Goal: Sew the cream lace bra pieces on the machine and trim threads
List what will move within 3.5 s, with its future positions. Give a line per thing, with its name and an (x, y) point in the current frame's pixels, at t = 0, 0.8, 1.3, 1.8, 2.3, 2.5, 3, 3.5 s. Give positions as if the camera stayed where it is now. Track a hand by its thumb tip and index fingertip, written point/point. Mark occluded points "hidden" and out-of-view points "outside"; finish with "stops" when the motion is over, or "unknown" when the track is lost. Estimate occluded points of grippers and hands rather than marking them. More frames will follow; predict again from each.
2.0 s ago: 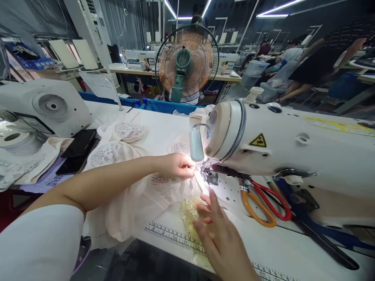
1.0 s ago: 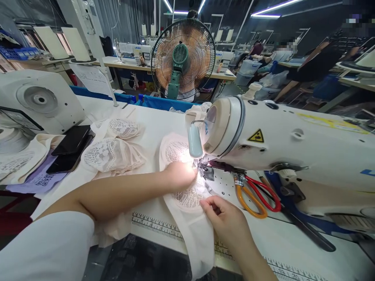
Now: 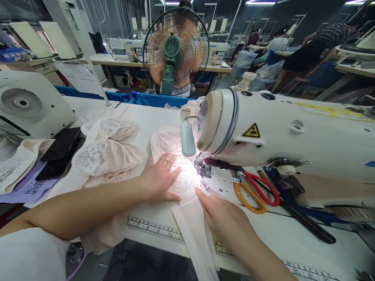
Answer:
cream lace bra piece: (178, 170) (180, 160) (181, 154) (179, 148) (176, 140) (176, 139) (175, 139) (174, 135)
left hand: (182, 203)/(181, 170) (179, 171)/(184, 152) (180, 162)/(183, 148) unknown
right hand: (206, 205)/(195, 189) (215, 211)/(197, 190) (228, 225)/(200, 206) (211, 206)/(198, 198) (208, 200)/(197, 183) (206, 200)/(195, 179) (204, 203)/(198, 192) (206, 202)/(199, 194)

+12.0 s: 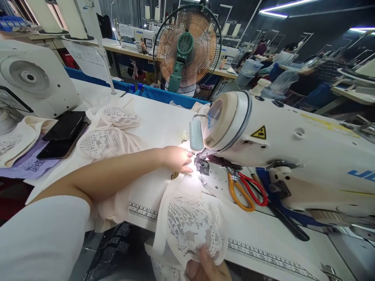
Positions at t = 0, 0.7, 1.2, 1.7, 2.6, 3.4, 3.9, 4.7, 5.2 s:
cream lace bra piece: (190, 226) (177, 212) (175, 201) (172, 198) (166, 193) (167, 186) (167, 175) (169, 169) (175, 180)
left hand: (191, 172)/(187, 167) (195, 186)/(185, 185) (198, 192)/(191, 183) (193, 195)/(192, 174) (184, 194)/(184, 191) (191, 181)/(190, 181) (186, 167)/(187, 175) (182, 170)/(180, 171) (183, 164)/(186, 164)

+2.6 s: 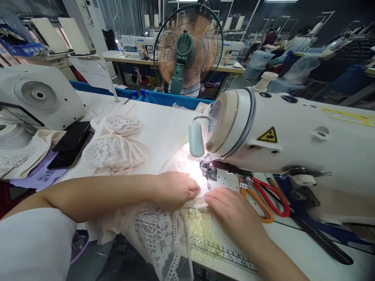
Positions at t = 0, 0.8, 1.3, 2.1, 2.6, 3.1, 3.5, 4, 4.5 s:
cream lace bra piece: (170, 201) (170, 194) (170, 182) (172, 175) (179, 188) (181, 191) (183, 191) (184, 187) (184, 180)
left hand: (188, 203)/(189, 199) (196, 188)/(195, 187) (190, 173)/(191, 181) (186, 176)/(184, 178) (186, 170)/(190, 170) (186, 180)/(193, 176) (185, 178)/(190, 172) (188, 178)/(193, 170) (190, 176)/(189, 171)
right hand: (212, 200)/(206, 203) (206, 206)/(197, 195) (205, 207)/(197, 192) (206, 206)/(202, 201) (189, 204)/(183, 206) (201, 202)/(193, 196) (203, 200)/(195, 194) (206, 197)/(198, 190) (210, 208)/(200, 198)

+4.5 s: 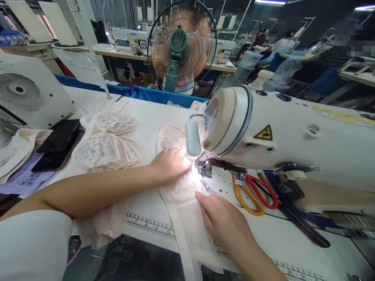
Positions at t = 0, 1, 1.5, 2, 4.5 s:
cream lace bra piece: (180, 178) (184, 163) (184, 157) (184, 151) (179, 127)
cream lace bra piece: (107, 148) (107, 148) (107, 148) (107, 148) (88, 181)
left hand: (187, 174)/(185, 169) (177, 169)/(184, 151) (176, 160)/(182, 144) unknown
right hand: (206, 205)/(196, 195) (210, 201)/(197, 175) (232, 230)/(200, 209) (222, 214)/(198, 197) (195, 205)/(195, 194)

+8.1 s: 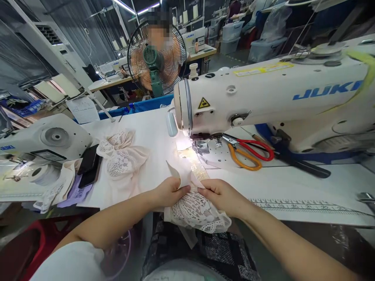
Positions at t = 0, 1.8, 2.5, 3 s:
cream lace bra piece: (196, 207) (212, 221) (213, 212) (216, 208)

